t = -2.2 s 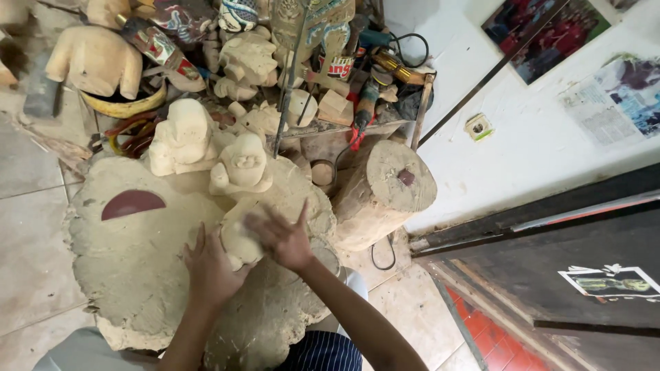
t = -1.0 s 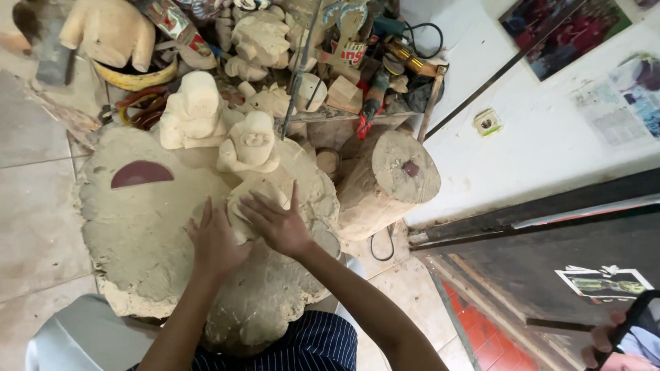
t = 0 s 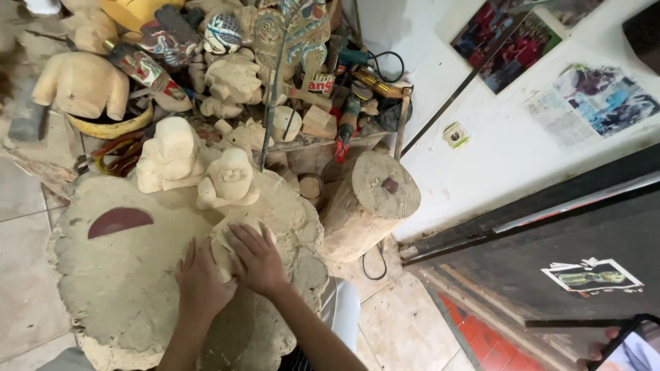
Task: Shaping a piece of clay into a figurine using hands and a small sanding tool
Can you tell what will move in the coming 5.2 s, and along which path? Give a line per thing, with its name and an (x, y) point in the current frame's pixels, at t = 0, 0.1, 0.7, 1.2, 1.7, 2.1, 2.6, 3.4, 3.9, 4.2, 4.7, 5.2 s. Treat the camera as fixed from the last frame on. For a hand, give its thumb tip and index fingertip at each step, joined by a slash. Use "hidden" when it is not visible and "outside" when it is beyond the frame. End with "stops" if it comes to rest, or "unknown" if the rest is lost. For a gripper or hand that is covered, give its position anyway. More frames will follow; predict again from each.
pale carved figurine: (231, 245) (231, 247) (229, 245) (231, 244) (238, 235) (231, 247) (230, 244) (232, 242) (240, 242) (243, 239) (254, 241) (254, 237)
small piece of sandpaper: hidden (234, 235) hidden hidden (219, 246) hidden hidden hidden hidden (277, 238) (283, 245) (283, 233)
left hand: (235, 275)/(209, 240) (242, 275)/(208, 239) (235, 270)/(207, 239) (240, 276)/(208, 238) (239, 275)/(209, 246) (235, 276)/(209, 244) (239, 276)/(208, 243) (237, 276)/(208, 241) (238, 278)/(207, 239) (239, 279)/(210, 233) (272, 266)/(257, 210) (261, 247)/(245, 209)
right hand: (233, 254)/(228, 232) (239, 246)/(232, 226) (229, 245)/(222, 227) (236, 259)/(226, 237) (233, 264)/(220, 244) (243, 251)/(231, 232) (240, 252)/(227, 232) (249, 247)/(238, 226) (279, 239)/(271, 219) (285, 236)/(278, 225) (276, 259)/(281, 232) (280, 255)/(279, 235)

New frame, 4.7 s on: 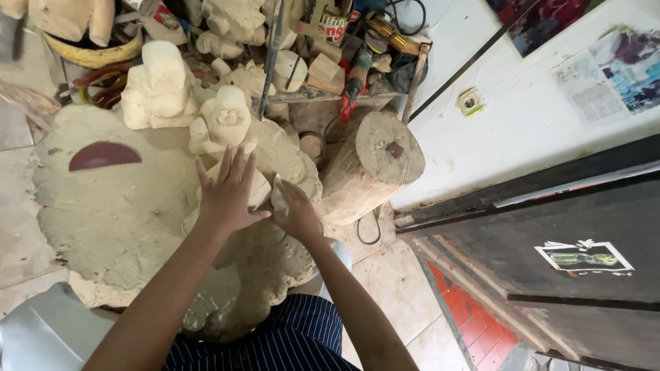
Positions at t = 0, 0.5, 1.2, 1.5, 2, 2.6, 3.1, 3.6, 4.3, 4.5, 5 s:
pale carved figurine: (247, 189) (248, 184) (235, 186) (229, 185) (225, 187) (225, 190) (232, 185) (225, 190) (236, 181) (229, 190) (224, 190)
small piece of sandpaper: (278, 196) (279, 184) (263, 172) (257, 174) (224, 185) (234, 169) (211, 190) (233, 167) (239, 166) (241, 166) (233, 173)
left hand: (265, 215)/(252, 155) (255, 195)/(239, 153) (242, 212)/(204, 175) (244, 218)/(203, 176) (235, 219)/(203, 179) (238, 219)/(205, 179) (242, 215)/(202, 181) (236, 218)/(204, 179) (238, 216)/(203, 178) (236, 218)/(202, 179) (246, 220)/(204, 179)
right hand: (270, 209)/(277, 182) (275, 206)/(275, 186) (268, 183)/(265, 176) (240, 183)/(254, 171) (219, 203)/(210, 184) (227, 188)/(220, 179) (212, 207)/(209, 192) (229, 185)/(225, 176) (226, 205)/(213, 197) (242, 179)/(233, 169) (237, 185)/(224, 169)

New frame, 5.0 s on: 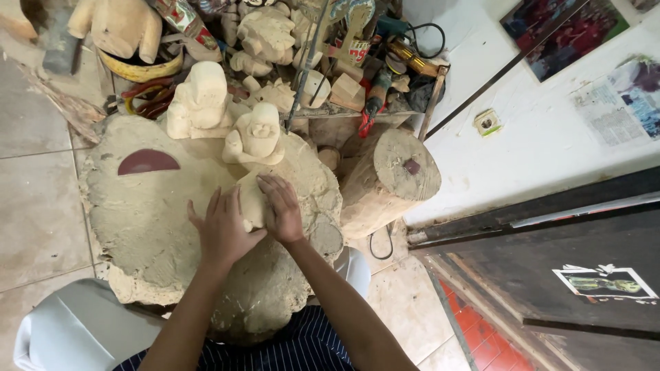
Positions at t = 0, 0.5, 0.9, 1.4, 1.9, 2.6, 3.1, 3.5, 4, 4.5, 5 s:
small piece of sandpaper: (264, 184) (266, 184) (265, 188) (264, 194) (272, 199) (255, 214) (273, 179) (252, 193) (259, 195) (259, 213) (271, 174)
right hand: (267, 196)/(256, 180) (264, 199)/(256, 180) (260, 204)/(251, 186) (263, 204)/(256, 194) (273, 212)/(263, 198) (270, 219)/(256, 208) (276, 189)/(268, 178) (254, 204)/(246, 191) (256, 209)/(249, 199) (270, 216)/(258, 204) (271, 188)/(262, 179)

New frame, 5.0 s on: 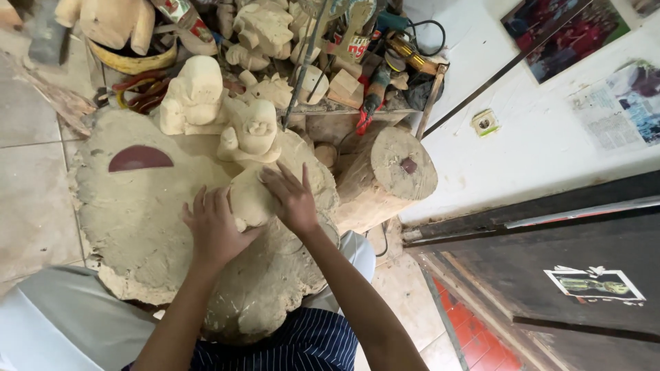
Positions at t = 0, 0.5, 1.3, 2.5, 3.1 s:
small piece of sandpaper: (267, 174) hidden hidden (277, 172) (244, 193)
left hand: (261, 229)/(226, 188) (255, 230)/(224, 196) (252, 231)/(217, 192) (228, 221)/(246, 199) (229, 224)/(232, 195)
right hand: (267, 189)/(257, 179) (243, 204)/(233, 195) (277, 180)/(269, 174) (280, 192)/(273, 172) (257, 206)/(238, 193)

